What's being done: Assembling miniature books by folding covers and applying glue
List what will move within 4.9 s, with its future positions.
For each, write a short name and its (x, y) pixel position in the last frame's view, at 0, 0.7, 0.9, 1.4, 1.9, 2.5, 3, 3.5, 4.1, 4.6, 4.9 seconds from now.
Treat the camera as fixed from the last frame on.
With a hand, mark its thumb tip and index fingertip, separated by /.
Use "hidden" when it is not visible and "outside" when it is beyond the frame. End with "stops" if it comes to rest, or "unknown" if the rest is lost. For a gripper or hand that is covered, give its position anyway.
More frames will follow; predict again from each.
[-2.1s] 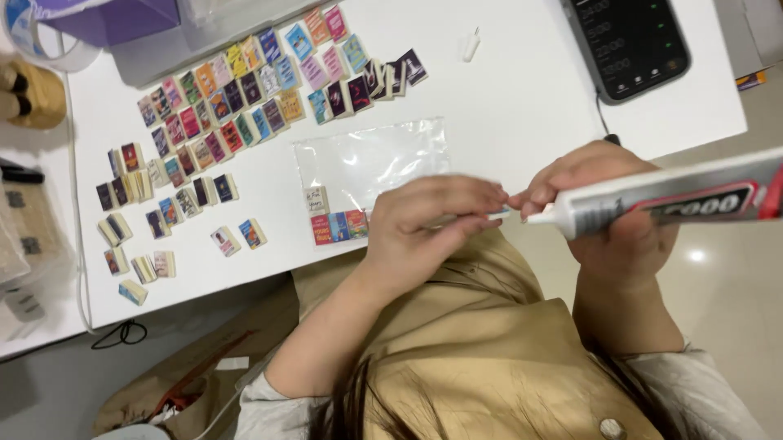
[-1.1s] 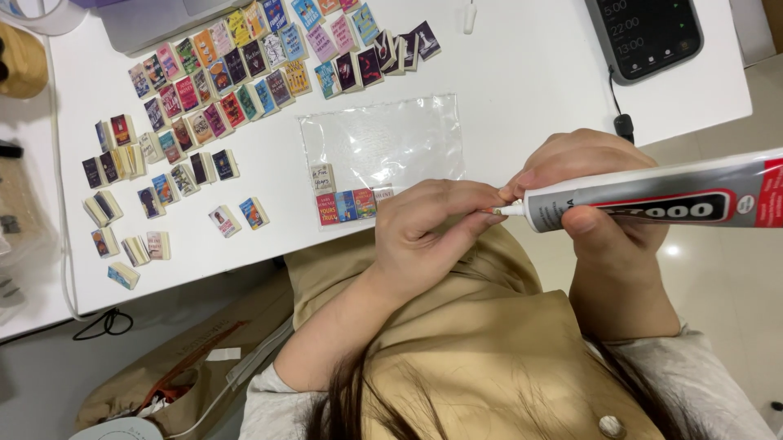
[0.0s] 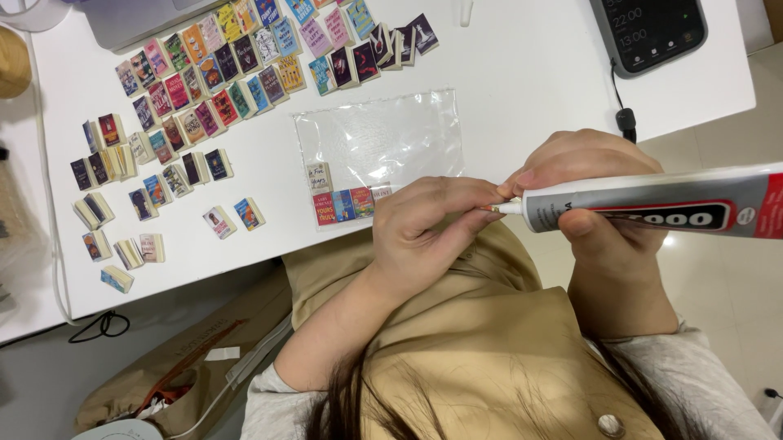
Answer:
B-7000 glue tube: (655, 204) (653, 206) (653, 211) (653, 206) (677, 171) (775, 122) (734, 150) (692, 161) (695, 200) (685, 201) (684, 198)
sky-blue miniature book: (488, 208) (489, 209) (489, 208) (491, 211) (504, 212) (501, 210) (514, 211) (507, 209) (514, 220) stops
left hand: (489, 205)/(497, 200) (488, 204)/(495, 201) (488, 203)/(495, 200) (487, 206)/(497, 203) (487, 214)/(496, 212) (502, 209)/(513, 199) (513, 208)/(526, 198) (519, 212)/(513, 199) (505, 216)/(519, 210) stops
right hand: (567, 212)/(525, 187) (570, 216)/(524, 187) (566, 218)/(524, 191) (573, 214)/(528, 186) (630, 194)/(551, 172) outside/(768, 88) (734, 155)/(636, 153) (626, 184)/(563, 170) (628, 212)/(576, 190) (600, 207)/(564, 190) (602, 206)/(568, 193)

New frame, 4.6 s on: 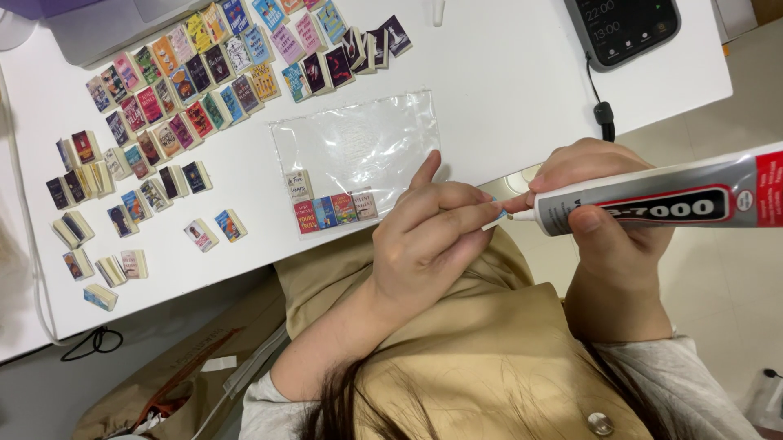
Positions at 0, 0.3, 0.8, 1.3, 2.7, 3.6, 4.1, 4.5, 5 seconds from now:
B-7000 glue tube: (661, 198) (659, 195) (657, 196) (658, 194) (781, 150) (722, 160) (676, 138) (691, 141) (683, 143)
small white glue cap: (438, 12) (438, 12) (438, 12) (438, 12) (438, 12) (467, 59) (483, 85) (537, 187) (527, 192)
sky-blue miniature book: (495, 219) (495, 218) (496, 217) (496, 216) hidden (491, 119) stops
left hand: (483, 213)/(498, 209) (485, 212)/(494, 210) (485, 211)/(497, 208) (484, 212)/(496, 209) (466, 123)/(502, 101) (451, 24)/(419, 13) (500, 77)/(516, 63) (530, 194)/(536, 189) (523, 209)/(527, 196)
right hand: (577, 208)/(543, 190) (578, 207)/(547, 193) (577, 206)/(546, 192) (582, 206)/(549, 191) outside/(782, 124) (726, 151)/(672, 117) (633, 150)/(636, 93) (670, 185)/(602, 131) (653, 191)/(585, 140)

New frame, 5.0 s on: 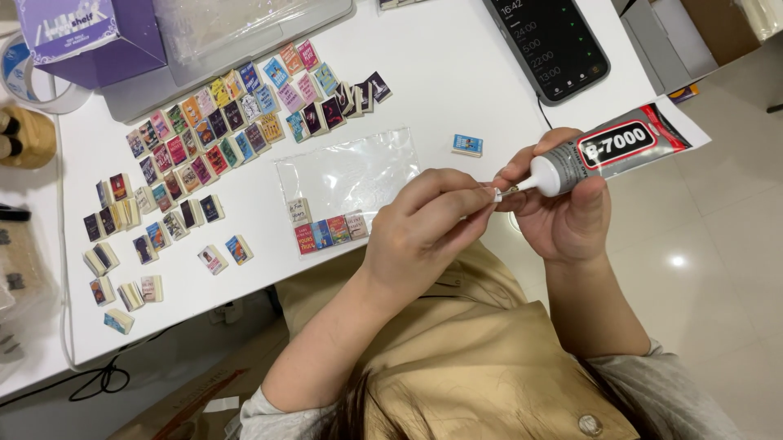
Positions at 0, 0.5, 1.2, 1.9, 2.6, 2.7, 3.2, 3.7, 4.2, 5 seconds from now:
B-7000 glue tube: (614, 147) (616, 148) (534, 137) (400, 179) (452, 31) (447, 52) (440, 57) stops
small white glue cap: (494, 196) (493, 196) (525, 148) (441, 183) (473, 138) (477, 132) (501, 99) stops
sky-blue miniature book: (467, 144) (467, 144) (467, 144) (467, 144) (467, 144) (467, 144) (484, 142) (443, 131) (178, 280) (178, 280)
turquoise miniature book: (119, 320) (119, 320) (119, 320) (119, 320) (119, 320) (119, 320) (119, 320) (119, 320) (119, 320) (186, 315)
left hand: (489, 207)/(489, 194) (487, 207)/(487, 194) (509, 205)/(480, 151) (405, 235)/(383, 199) (225, 258)/(216, 259) (175, 287)/(174, 287) (80, 355)/(79, 360) (112, 335)/(83, 333) (147, 329)/(85, 317) (210, 316)/(179, 312)
right hand: (594, 185)/(540, 152) (592, 189)/(539, 153) (563, 136)/(535, 116) (435, 187)/(442, 157) (473, 82)/(489, 39) (462, 96)/(496, 47) (476, 145)/(517, 116) (444, 156)/(458, 148) (202, 300)/(158, 249) (193, 309)/(180, 311)

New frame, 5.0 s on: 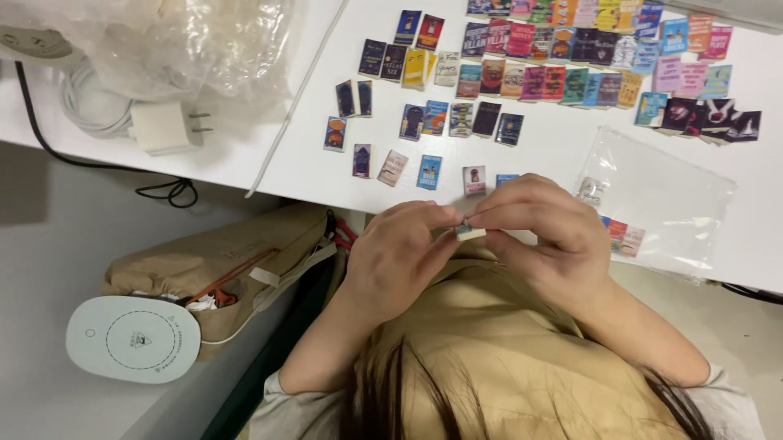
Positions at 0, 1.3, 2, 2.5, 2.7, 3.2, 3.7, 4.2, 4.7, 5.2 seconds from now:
turquoise miniature book: (470, 230) (532, 238) (537, 241) (619, 223) (607, 228) (605, 231) (662, 228) (668, 239) (673, 251) (677, 261)
blue and orange miniature book: (335, 133) (335, 133) (335, 133) (322, 132) (402, 182) (574, 252) (651, 244) (679, 260) (694, 276) (733, 293)
left hand: (455, 235)/(449, 218) (518, 249)/(531, 247) (473, 236)/(448, 219) (336, 131)/(319, 114) (420, 185)/(391, 175) (581, 272)/(547, 251) (627, 254)/(635, 237) (679, 290)/(712, 219) (705, 302)/(729, 258) (728, 304)/(737, 268)
right hand: (483, 229)/(476, 226) (531, 235)/(530, 229) (542, 239)/(543, 234) (611, 222)/(623, 212) (596, 232)/(612, 223) (599, 242)/(585, 246) (633, 254)/(638, 239) (681, 240)/(657, 253) (690, 260)/(648, 267) (665, 273)/(656, 241)

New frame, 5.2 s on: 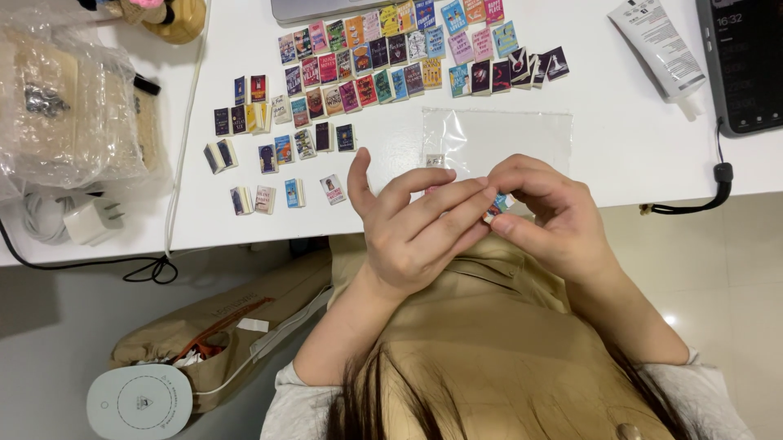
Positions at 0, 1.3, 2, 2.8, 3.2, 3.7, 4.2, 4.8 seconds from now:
turquoise miniature book: (500, 203) (501, 190) (528, 177) (477, 202) (413, 198) (327, 194) (187, 183) (167, 191)
blue and orange miniature book: (489, 216) (457, 197) (428, 177) (446, 202) (384, 202) (308, 202) (177, 199) (180, 203)
dark navy miniature book: (226, 153) (226, 153) (226, 153) (226, 153) (226, 153) (226, 153) (226, 153) (203, 156)
left hand: (493, 227)/(495, 194) (467, 197)/(454, 174) (444, 195)/(424, 169) (462, 208)/(459, 181) (397, 214)/(386, 186) (331, 214)/(307, 178) (188, 193)/(174, 192) (168, 201)/(152, 190)
right hand: (493, 217)/(485, 191) (496, 209)/(488, 170) (525, 192)/(519, 171) (482, 211)/(486, 187) (421, 225)/(417, 192) (394, 263)/(384, 174) (231, 181)/(200, 146) (196, 167)/(191, 155)

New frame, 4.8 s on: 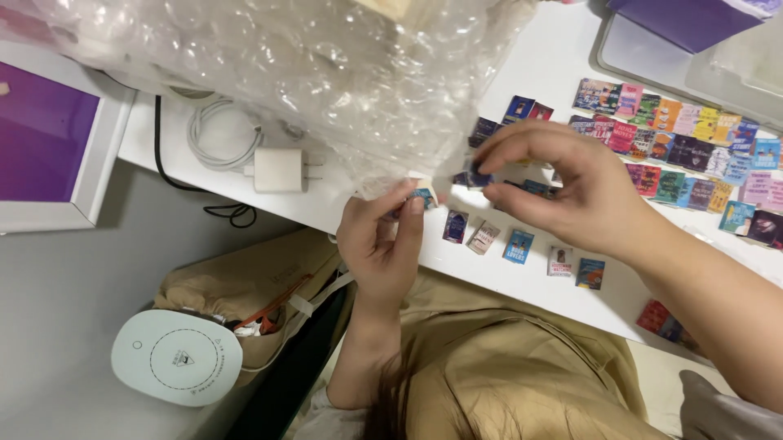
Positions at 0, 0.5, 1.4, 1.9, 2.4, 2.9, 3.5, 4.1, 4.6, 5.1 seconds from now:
turquoise miniature book: (423, 194) (501, 236) (553, 276) (615, 300) (674, 324) (730, 346) (751, 358) (721, 339) (712, 343) (664, 331)
blue and orange miniature book: (440, 218) (468, 236) (552, 282) (599, 308) (635, 334) (701, 348) (722, 351) (695, 334) (687, 334) (641, 323)
dark navy miniature book: (480, 175) (534, 238) (604, 268) (634, 330) (678, 331) (743, 360) (746, 358) (732, 356) (730, 359) (688, 352)
left hand: (414, 204)/(409, 187) (520, 253)/(515, 231) (582, 287)/(580, 257) (633, 325)/(660, 325) (681, 336)/(676, 333) (727, 359)/(749, 329) (766, 372)/(758, 290) (736, 355)/(739, 288) (744, 360)/(745, 297) (683, 342)/(697, 291)
right hand: (485, 192)/(484, 175) (558, 251)/(546, 233) (614, 299)/(651, 274) (647, 336)/(665, 340) (678, 337)/(756, 335) (745, 373)/outside (746, 364)/(772, 352) (711, 347)/(729, 323) (695, 343)/(708, 318) (666, 361)/(663, 309)

